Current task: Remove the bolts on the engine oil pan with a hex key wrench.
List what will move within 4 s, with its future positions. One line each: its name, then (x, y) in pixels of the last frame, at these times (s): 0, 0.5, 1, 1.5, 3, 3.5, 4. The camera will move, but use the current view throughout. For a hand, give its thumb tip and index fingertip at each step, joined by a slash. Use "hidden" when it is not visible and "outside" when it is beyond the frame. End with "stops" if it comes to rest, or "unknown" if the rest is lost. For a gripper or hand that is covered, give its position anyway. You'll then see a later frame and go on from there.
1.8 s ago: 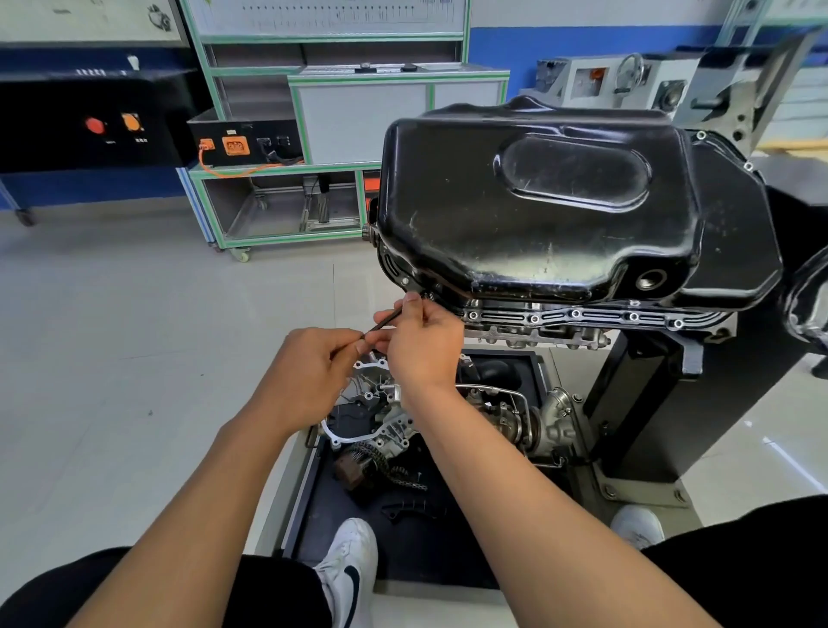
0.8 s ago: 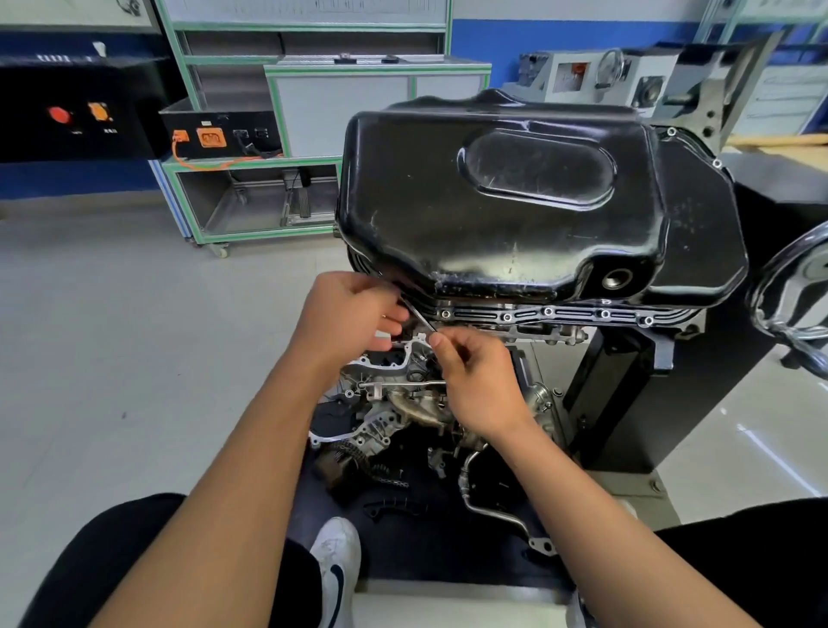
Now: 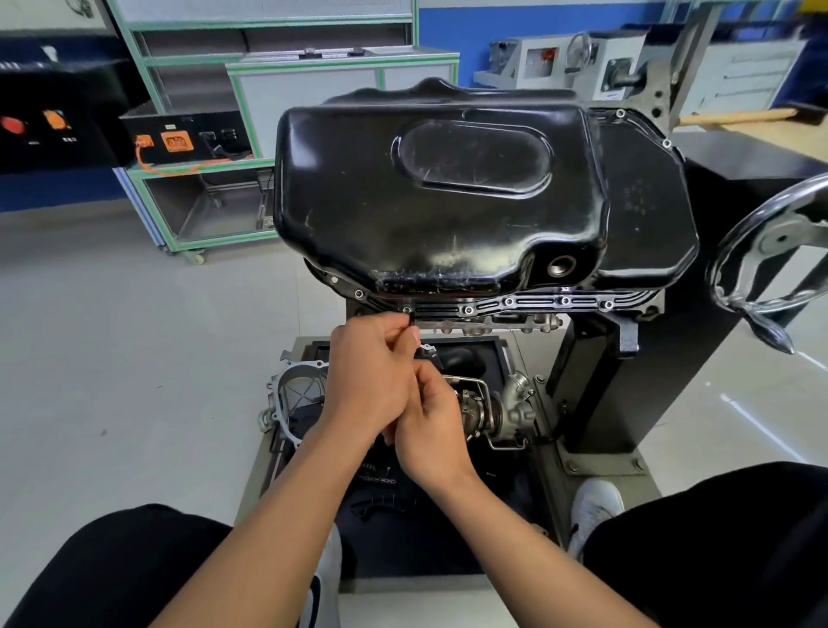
black L-shaped hex key: (411, 324) (404, 317) (405, 315) (402, 313) (414, 345) (430, 325) (454, 320)
left hand: (413, 325)/(413, 330) (396, 318)/(402, 321) (394, 312)/(403, 319) (396, 317)/(396, 323) (410, 319)/(436, 330) (420, 315)/(427, 319) (425, 317)/(429, 316)
right hand: (402, 368)/(392, 391) (362, 375)/(361, 376) (356, 364)/(339, 360) (352, 356)/(348, 341) (411, 348)/(402, 393) (430, 326)/(467, 376) (487, 322)/(480, 318)

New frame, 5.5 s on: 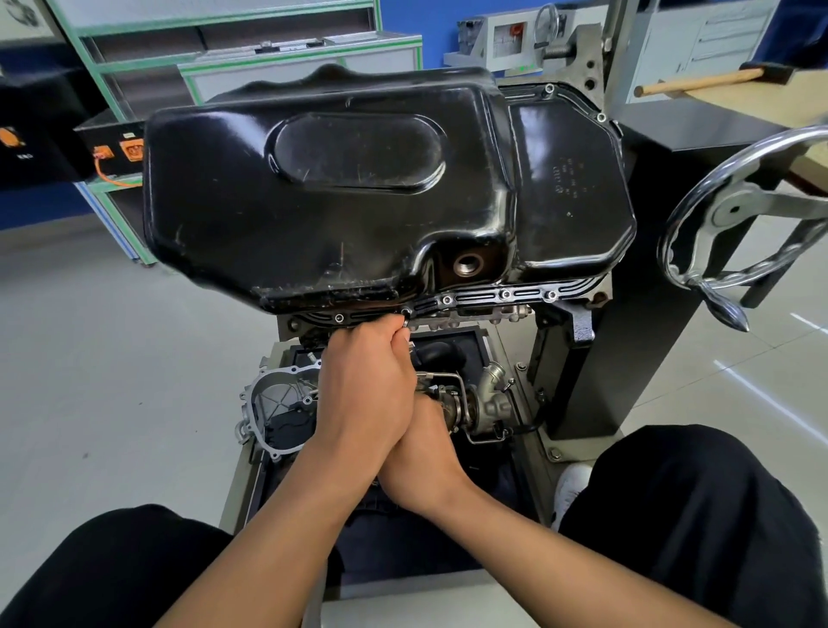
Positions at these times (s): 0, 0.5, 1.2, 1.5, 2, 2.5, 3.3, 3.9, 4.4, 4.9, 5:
black L-shaped hex key: (406, 319) (404, 316) (471, 313) (467, 322) (452, 305) (446, 303) (460, 309) (445, 305) (448, 305) (461, 354) (464, 352)
left hand: (399, 325)/(401, 362) (394, 320)/(396, 353) (428, 303)/(446, 303) (464, 315)/(481, 345) (444, 309)/(458, 334) (436, 308)/(446, 332) (456, 307)/(472, 335) (437, 310)/(458, 330) (441, 309)/(462, 329) (450, 308)/(469, 315) (452, 308)/(471, 315)
right hand: (376, 425)/(380, 456) (375, 419)/(382, 446) (505, 321)/(496, 325) (473, 394)/(486, 431) (436, 407)/(428, 439) (412, 405)/(422, 428) (465, 390)/(459, 424) (442, 391)/(440, 424) (441, 384)/(441, 427) (460, 379)/(470, 423) (467, 376)/(482, 421)

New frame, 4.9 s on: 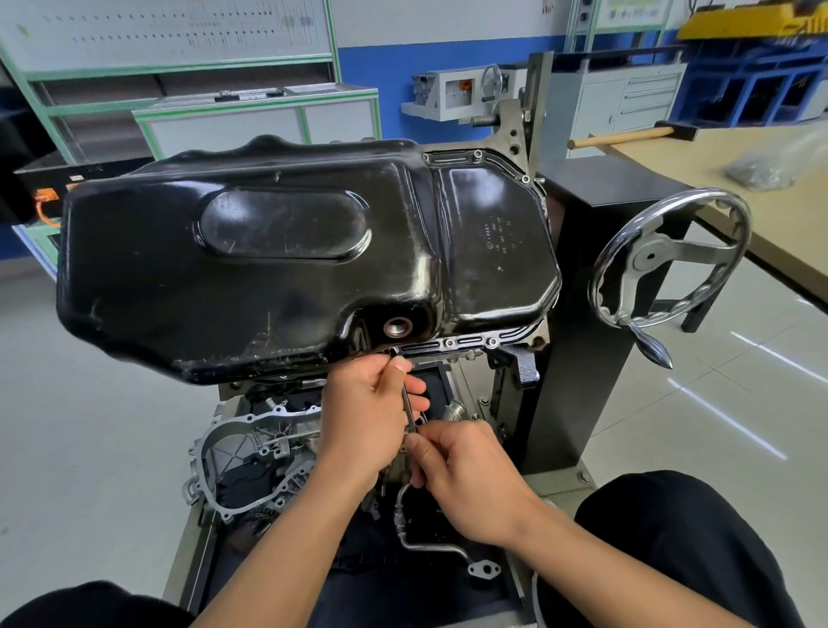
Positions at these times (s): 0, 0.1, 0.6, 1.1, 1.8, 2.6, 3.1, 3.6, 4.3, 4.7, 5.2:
black L-shaped hex key: (408, 407) (411, 404) (442, 354) (455, 360) (453, 356) (455, 352) (514, 360) (501, 354) (493, 345) (496, 348) (526, 380)
left hand: (396, 360)/(414, 367) (398, 359)/(416, 366) (410, 348)/(430, 346) (421, 348)/(444, 347) (448, 356)/(460, 389) (450, 357)/(470, 374) (485, 341)/(511, 348) (499, 357)/(511, 386) (474, 346)/(487, 377) (487, 350)/(503, 376) (504, 353)/(531, 367)
right hand: (408, 432)/(419, 477) (415, 428)/(430, 475) (477, 353)/(489, 362) (488, 369)/(483, 363) (451, 458)/(439, 485) (459, 439)/(462, 467) (537, 371)/(533, 389) (497, 437)/(490, 469) (460, 440)/(448, 471) (491, 432)/(481, 466) (542, 408)/(555, 421)

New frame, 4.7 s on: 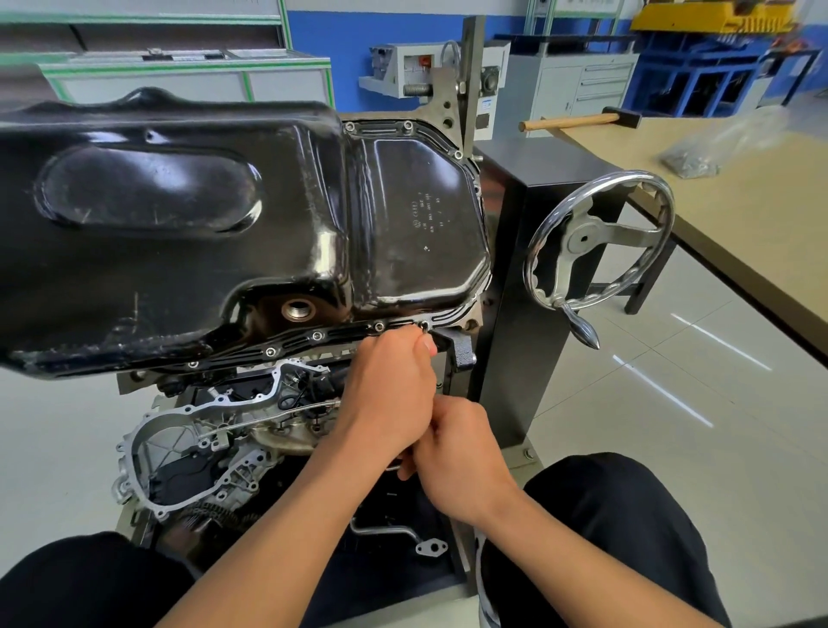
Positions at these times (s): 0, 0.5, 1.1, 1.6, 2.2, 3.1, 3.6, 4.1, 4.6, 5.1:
black L-shaped hex key: (426, 330) (457, 363) (482, 318) (493, 309) (482, 300) (523, 276) (512, 283) (510, 295) (504, 299) (512, 296)
left hand: (416, 332)/(433, 359) (434, 336)/(461, 350) (444, 318)/(471, 316) (494, 317)/(517, 334) (477, 310)/(506, 319) (498, 279)/(513, 271) (537, 292)/(551, 279) (442, 307)/(448, 279) (476, 339)/(489, 346) (477, 310)/(504, 306)
right hand: (421, 416)/(407, 451) (473, 390)/(485, 402) (525, 310)/(519, 302) (503, 390)/(518, 428) (487, 398)/(491, 427) (560, 262)/(556, 266) (538, 298)/(542, 314) (505, 290)/(492, 302) (506, 294)/(497, 292) (497, 293)/(486, 291)

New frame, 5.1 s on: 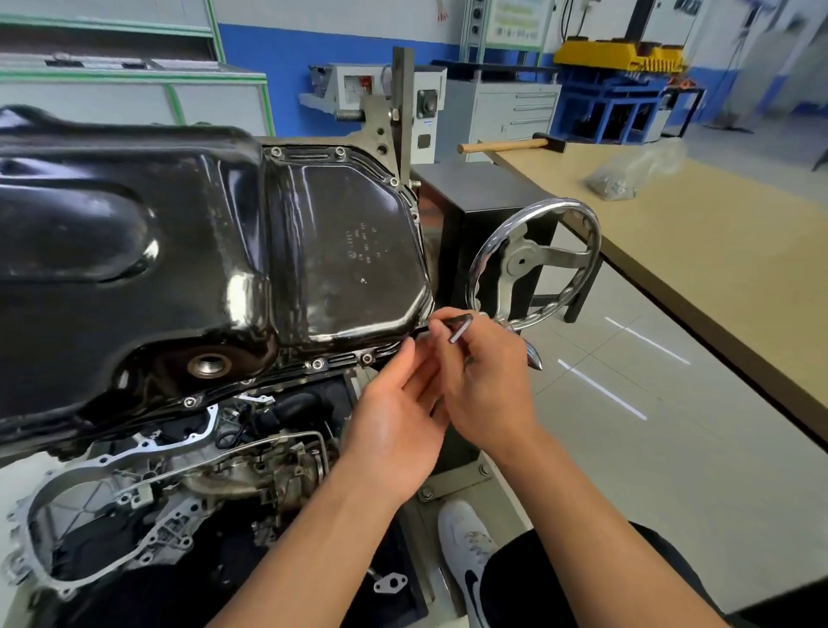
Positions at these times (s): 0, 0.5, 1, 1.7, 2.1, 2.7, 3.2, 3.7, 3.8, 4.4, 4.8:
black L-shaped hex key: (454, 325) (459, 318) (453, 321) (480, 327) (464, 307) (467, 318) (484, 327) (473, 320) (473, 315) (493, 313) (507, 35)
left hand: (420, 342)/(448, 334) (434, 325)/(461, 315) (440, 323)/(461, 306) (443, 314)/(485, 316) (445, 322)/(482, 323) (447, 326)/(482, 325) (451, 325)/(489, 328) (445, 317)/(484, 322) (448, 318)/(483, 312) (468, 316)/(509, 325) (423, 51)/(453, 42)
right hand: (439, 323)/(428, 321) (440, 319)/(428, 314) (460, 316)/(484, 296) (448, 319)/(444, 293) (444, 315)/(454, 322) (441, 309)/(448, 305) (452, 312)/(465, 307) (450, 316)/(449, 313) (452, 317)/(445, 306) (477, 318)/(469, 319) (495, 32)/(482, 31)

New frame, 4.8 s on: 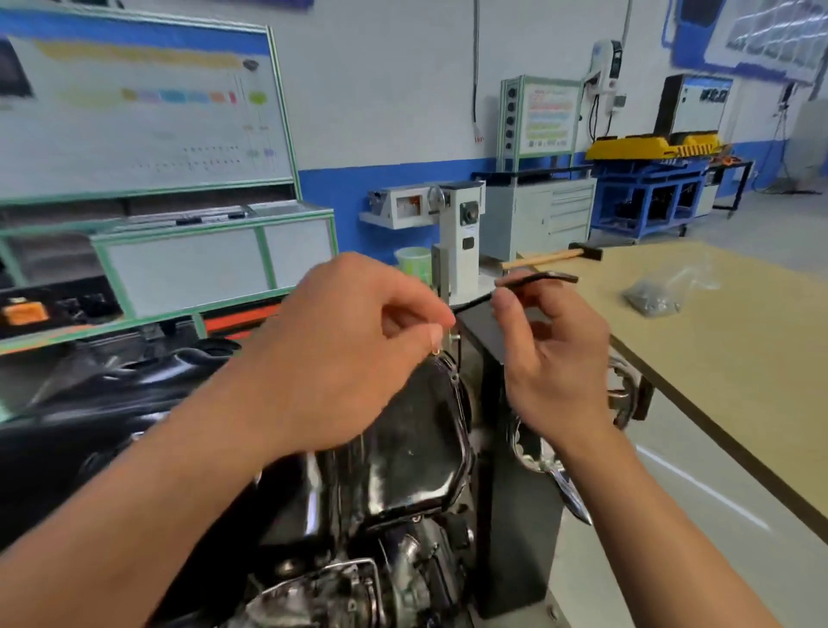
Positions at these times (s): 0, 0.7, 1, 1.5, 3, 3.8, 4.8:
black L-shaped hex key: (510, 287) (480, 333) (477, 325) (470, 328) (480, 327) (477, 322) (488, 324)
left hand: (443, 335)/(462, 338) (454, 334)/(480, 338) (451, 334)/(476, 334) (451, 341)/(467, 344) (464, 339)/(462, 342) (462, 345)/(454, 340) (464, 344)/(466, 339)
right hand: (500, 287)/(490, 284) (468, 339)/(457, 336) (464, 329)/(453, 327) (456, 335)/(445, 335) (455, 325)/(459, 319) (459, 323)/(461, 331) (463, 323)/(462, 325)

